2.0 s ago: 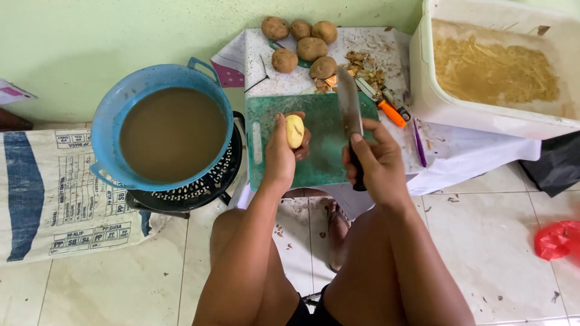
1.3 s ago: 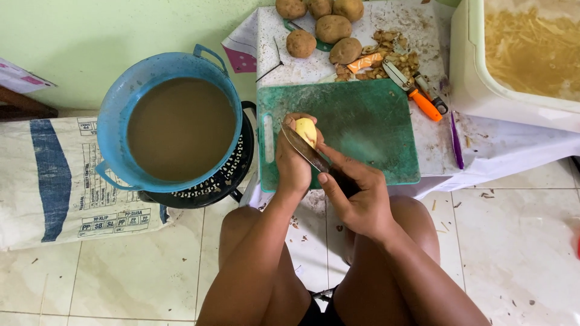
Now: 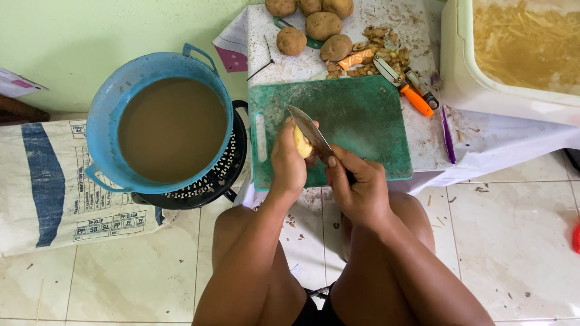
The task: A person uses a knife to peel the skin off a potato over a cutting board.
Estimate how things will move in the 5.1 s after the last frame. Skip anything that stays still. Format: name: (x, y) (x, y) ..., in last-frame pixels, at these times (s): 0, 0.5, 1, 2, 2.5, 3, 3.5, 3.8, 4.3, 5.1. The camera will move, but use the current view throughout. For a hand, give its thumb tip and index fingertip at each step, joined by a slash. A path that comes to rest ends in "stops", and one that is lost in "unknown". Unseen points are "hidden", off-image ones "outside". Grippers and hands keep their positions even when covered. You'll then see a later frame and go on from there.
peeled yellow potato: (302, 141) (304, 136) (310, 139) (301, 127) (298, 124) (300, 125) (305, 127) (304, 127) (306, 131) (304, 133)
black-handled kitchen knife: (323, 148) (324, 144) (334, 146) (327, 151) (319, 156) (320, 156) (322, 154) (320, 154) (333, 156) (332, 149)
left hand: (290, 122)/(320, 125) (293, 120)/(311, 118) (301, 117)/(320, 130) (284, 113)/(309, 112) (283, 113)/(309, 110) (282, 115)/(309, 113) (286, 119)/(316, 119) (286, 120)/(313, 117) (288, 117)/(316, 118) (286, 113)/(318, 117)
right hand: (334, 159)/(323, 145) (334, 154)/(320, 146) (347, 151)/(327, 139) (339, 160)/(328, 146) (331, 165)/(321, 153) (332, 165)/(322, 153) (334, 162)/(323, 150) (332, 163)/(324, 151) (341, 160)/(327, 148) (347, 155)/(333, 144)

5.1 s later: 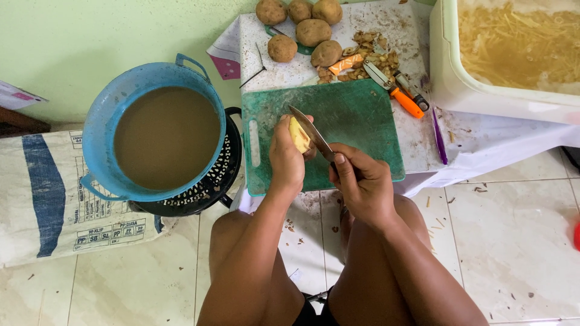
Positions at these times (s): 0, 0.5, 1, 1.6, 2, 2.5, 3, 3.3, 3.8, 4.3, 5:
peeled yellow potato: (299, 135) (299, 136) (300, 138) (299, 137) (299, 132) (296, 129) (295, 127) (298, 125) (299, 121) (302, 132) (314, 131)
black-handled kitchen knife: (325, 150) (325, 150) (323, 153) (323, 152) (325, 151) (321, 160) (320, 156) (317, 153) (317, 148) (353, 134) (349, 131)
left hand: (281, 116)/(312, 119) (284, 117)/(314, 121) (286, 117)/(310, 120) (287, 117)/(306, 120) (281, 115)/(308, 118) (277, 119)/(303, 118) (277, 121)/(302, 117) (281, 121)/(305, 117) (277, 121)/(303, 115) (285, 114)/(311, 128) (299, 117)/(319, 117)
right hand: (341, 155)/(327, 146) (340, 155)/(325, 147) (343, 152)/(322, 148) (341, 153)/(321, 146) (337, 157)/(324, 146) (329, 164)/(318, 154) (330, 163)/(319, 153) (329, 161)/(320, 148) (329, 160)/(323, 145) (366, 142)/(353, 128) (323, 149)/(332, 135)

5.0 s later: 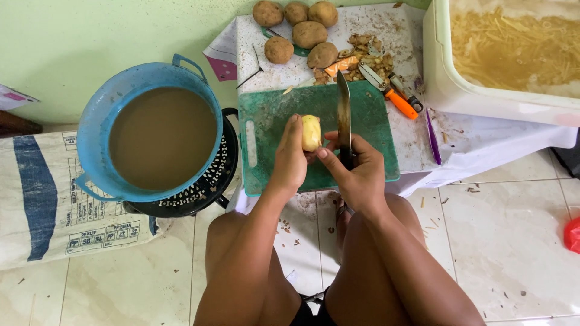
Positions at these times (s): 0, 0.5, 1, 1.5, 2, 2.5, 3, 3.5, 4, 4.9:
peeled yellow potato: (311, 132) (304, 130) (294, 124) (301, 127) (298, 122) (299, 122) (301, 123) (306, 128) (302, 131) (299, 125)
black-handled kitchen knife: (344, 132) (357, 126) (317, 151) (327, 149) (318, 151) (317, 150) (318, 148) (320, 145) (348, 138) (313, 155)
left hand: (295, 119)/(315, 119) (289, 106)/(305, 126) (278, 107)/(294, 126) (287, 109)/(298, 123) (280, 107)/(295, 114) (284, 108)/(297, 109) (286, 110)/(298, 110) (288, 115)/(306, 116) (286, 108)/(307, 136) (283, 113)/(307, 124)
right hand: (320, 151)/(328, 137) (364, 134)/(364, 113) (330, 163)/(317, 149) (337, 160)/(324, 144) (331, 163)/(317, 146) (331, 162)/(318, 144) (331, 160)/(319, 144) (332, 158)/(320, 141) (354, 147)/(347, 127) (326, 165)/(313, 149)

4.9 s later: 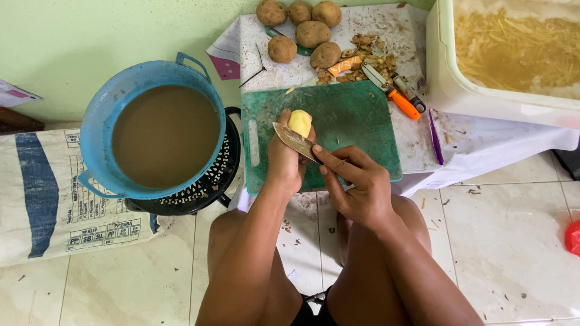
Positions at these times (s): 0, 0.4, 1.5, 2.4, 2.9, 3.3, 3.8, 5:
peeled yellow potato: (300, 125) (304, 126) (300, 124) (309, 137) (286, 125) (288, 124) (289, 125) (316, 127)
black-handled kitchen knife: (314, 154) (316, 152) (314, 152) (325, 140) (320, 147) (309, 155) (307, 155) (358, 130)
left hand: (284, 112)/(308, 124) (290, 113)/(312, 126) (280, 110)/(303, 123) (297, 112)/(314, 125) (269, 109)/(293, 117) (271, 109)/(291, 112) (274, 113)/(292, 111) (325, 140)/(318, 108)
right hand: (327, 165)/(315, 149) (328, 163)/(316, 147) (325, 164)/(316, 148) (334, 153)/(326, 135) (328, 159)/(321, 143) (318, 165)/(309, 148) (319, 165)/(306, 149) (359, 144)/(361, 124)

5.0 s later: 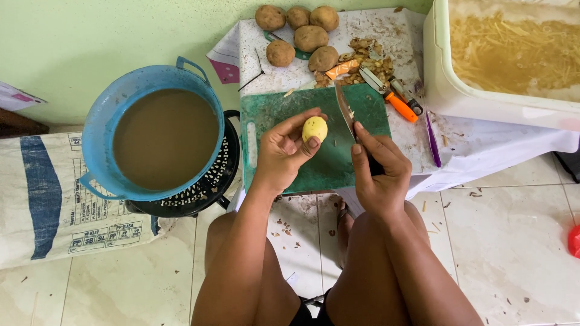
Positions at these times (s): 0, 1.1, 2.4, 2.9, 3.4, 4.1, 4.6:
peeled yellow potato: (314, 129) (287, 114) (289, 113) (287, 112) (289, 112) (283, 112) (283, 112)
black-handled kitchen knife: (355, 131) (332, 149) (342, 147) (338, 149) (339, 147) (330, 147) (329, 147)
left hand: (323, 142)/(316, 110) (295, 126)/(287, 93) (304, 123)/(287, 91) (300, 123)/(282, 91) (299, 125)/(285, 94) (296, 118)/(283, 92) (291, 118)/(283, 94)
right hand: (357, 146)/(358, 126) (343, 161)/(334, 146) (356, 155)/(343, 138) (343, 159)/(337, 142) (350, 157)/(338, 141) (342, 160)/(332, 144) (341, 160)/(332, 144)

